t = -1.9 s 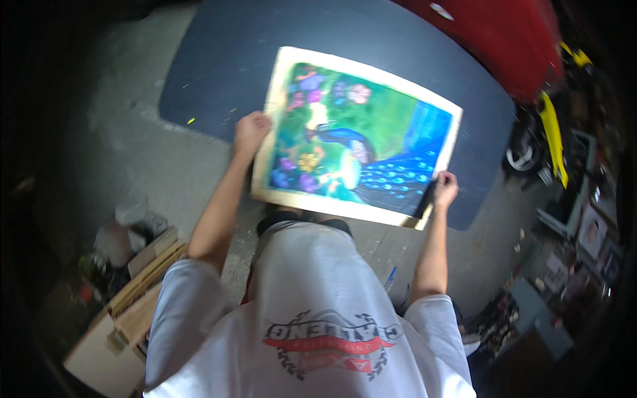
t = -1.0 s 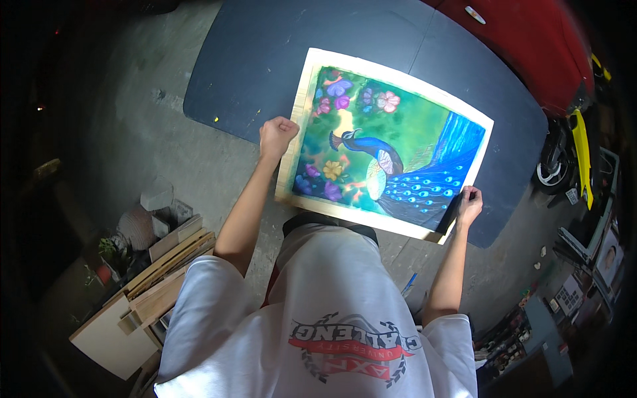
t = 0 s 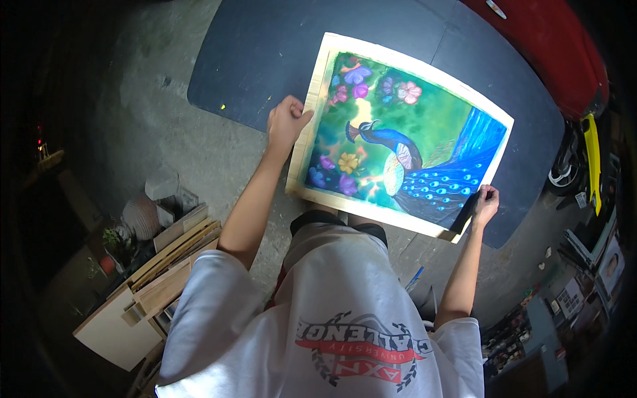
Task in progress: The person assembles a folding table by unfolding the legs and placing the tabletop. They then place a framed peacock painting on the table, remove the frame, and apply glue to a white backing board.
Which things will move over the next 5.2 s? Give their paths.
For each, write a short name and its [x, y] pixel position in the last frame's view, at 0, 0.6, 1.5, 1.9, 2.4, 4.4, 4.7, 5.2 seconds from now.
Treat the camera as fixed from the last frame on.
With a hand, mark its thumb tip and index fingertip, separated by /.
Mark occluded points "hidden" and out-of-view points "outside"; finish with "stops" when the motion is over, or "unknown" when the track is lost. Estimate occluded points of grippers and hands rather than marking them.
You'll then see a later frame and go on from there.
peacock painting: [402, 140] [413, 134] stops
left hand: [310, 115]/[298, 110] [333, 76]/[340, 55] [353, 84]/[358, 64] [350, 91]/[360, 67] [359, 91]/[363, 70] [499, 168]/[511, 155] [487, 186]/[494, 178] [479, 191]/[487, 182]
right hand: [484, 185]/[485, 188] [487, 183]/[487, 186] [491, 181]/[490, 185] [490, 182]/[490, 186] [489, 184]/[489, 185] [500, 179]/[501, 181] stops

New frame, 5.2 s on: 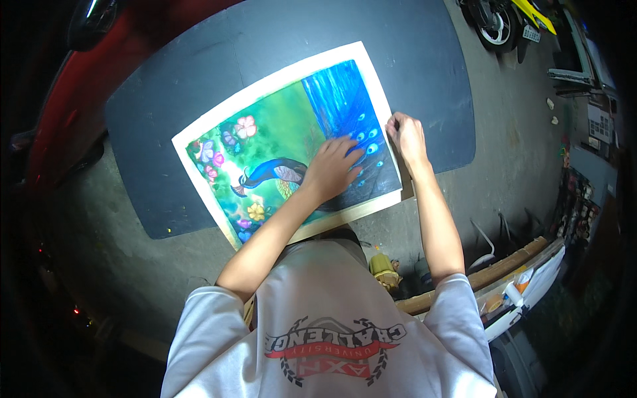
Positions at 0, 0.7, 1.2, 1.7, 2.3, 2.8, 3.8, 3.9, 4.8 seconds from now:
stack of white backing boards and glass pane: hidden hidden [501, 313] [501, 313] [501, 313] [501, 313] [501, 306] [501, 306] [513, 304]
left hand: [358, 168]/[361, 151] [235, 251]/[235, 243] [343, 259]/[341, 252] [498, 262]/[495, 274] [505, 197]/[505, 197] [516, 163]/[513, 163] [532, 293]/[526, 290] [532, 292]/[528, 290] [546, 294]/[544, 293]
right hand: [392, 126]/[395, 125] [412, 179]/[416, 182] [359, 280]/[359, 278] [412, 275]/[408, 277] [479, 258]/[473, 258] [492, 266]/[487, 265] [494, 318]/[493, 315] [496, 318]/[496, 314] [511, 323]/[505, 323]

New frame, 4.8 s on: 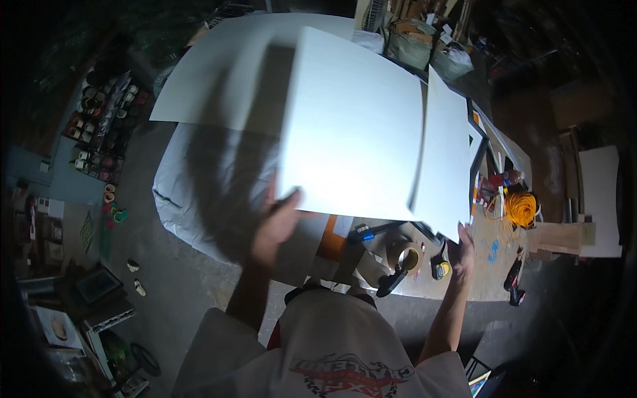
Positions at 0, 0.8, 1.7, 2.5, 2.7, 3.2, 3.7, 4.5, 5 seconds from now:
stack of white backing boards and glass pane: [368, 149] [243, 168] stops
black picture frame with white mat: [477, 144] [477, 144] [423, 159] [243, 155] [246, 164] [248, 159] [240, 156] stops
white window mat board: [388, 75] [388, 75] [388, 75] [388, 75] [388, 75] [388, 75] [388, 75] [413, 139] [418, 137]
left hand: [293, 194]/[284, 169] [173, 217]/[161, 215] [379, 141]/[362, 143] [168, 200]/[170, 204] [180, 206]/[178, 211] [204, 199]/[196, 202] [272, 261]/[270, 269] [396, 212]/[385, 215] [389, 208]/[379, 210]
right hand: [462, 229]/[461, 219] [367, 201]/[367, 197] [471, 215]/[462, 224] [296, 193]/[307, 204] [295, 199]/[309, 199] [413, 197]/[426, 183] [422, 196]/[432, 183] [417, 186]/[425, 176] [432, 193]/[438, 170]

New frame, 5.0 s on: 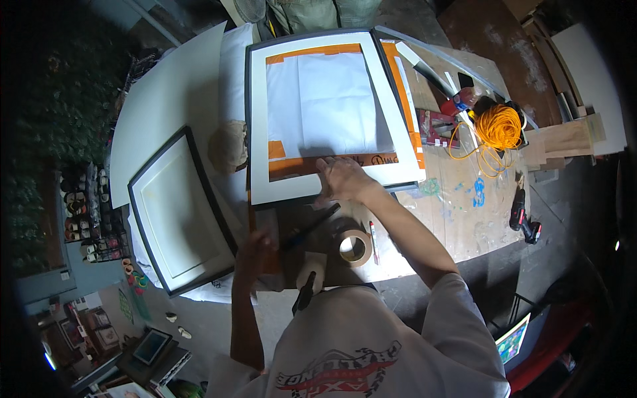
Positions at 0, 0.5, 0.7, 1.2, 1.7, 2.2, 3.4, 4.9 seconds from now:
white window mat board: [328, 114] [349, 25] [483, 83] [587, 280] [541, 383] [505, 363] [498, 335] [495, 334]
left hand: [268, 239]/[267, 241] [217, 220]/[234, 217] [236, 181]/[262, 173] [424, 227]/[414, 250] [507, 337]/[491, 348] [543, 314]/[538, 315] [537, 328]/[536, 326] [526, 333]/[525, 334]
right hand: [317, 200]/[321, 165] [554, 60]/outside unknown

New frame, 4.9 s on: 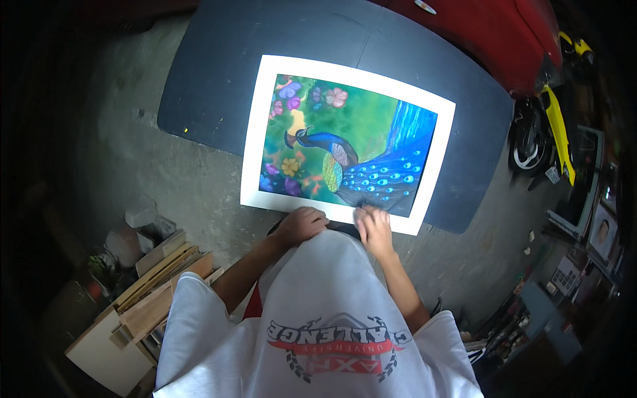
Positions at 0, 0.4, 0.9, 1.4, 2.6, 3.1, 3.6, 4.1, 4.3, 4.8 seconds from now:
white window mat board: [344, 145] [340, 153] [339, 156] [337, 152] [340, 150] [341, 151] [348, 149] [418, 163] [444, 221] [456, 315]
left hand: [323, 230]/[323, 223] [320, 221]/[325, 230] [318, 216]/[324, 225] [283, 181]/[279, 177] unknown
right hand: [361, 219]/[361, 208] [373, 92]/[367, 79] [377, 98]/[362, 85] [426, 139]/[430, 123] [419, 178]/[426, 162] [437, 186]/[442, 180] [445, 191]/[446, 186] [466, 265]/[467, 261] [441, 317]/[443, 312] [412, 365]/[415, 363]

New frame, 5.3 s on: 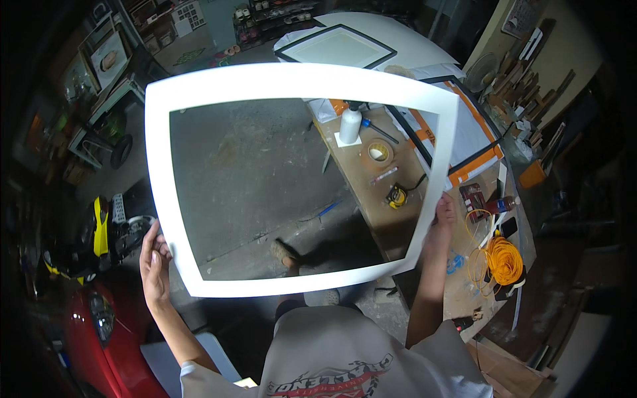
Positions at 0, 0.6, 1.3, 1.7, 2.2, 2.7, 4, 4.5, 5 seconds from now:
black picture frame with white mat: [336, 49] [336, 49] [336, 49] [335, 48] [336, 49] [346, 35] [440, 93] [436, 73] [396, 19]
white window mat board: [301, 181] [348, 24] [461, 92] [427, 65] [456, 151] stops
left hand: [156, 254]/[157, 225] [249, 28]/[256, 26] [322, 17]/[327, 24] [290, 30]/[289, 31] [295, 32]/[295, 29] [304, 19]/[303, 19] [405, 69]/[402, 69] [402, 63]/[401, 61] [317, 43]/[315, 42]
right hand: [441, 200]/[438, 192] [463, 103]/[466, 99] [457, 141]/[460, 143] [440, 83]/[441, 86] [349, 59]/[356, 65] [367, 43]/[372, 48] [455, 146]/[456, 150] [460, 132]/[466, 136] [357, 28]/[363, 32]

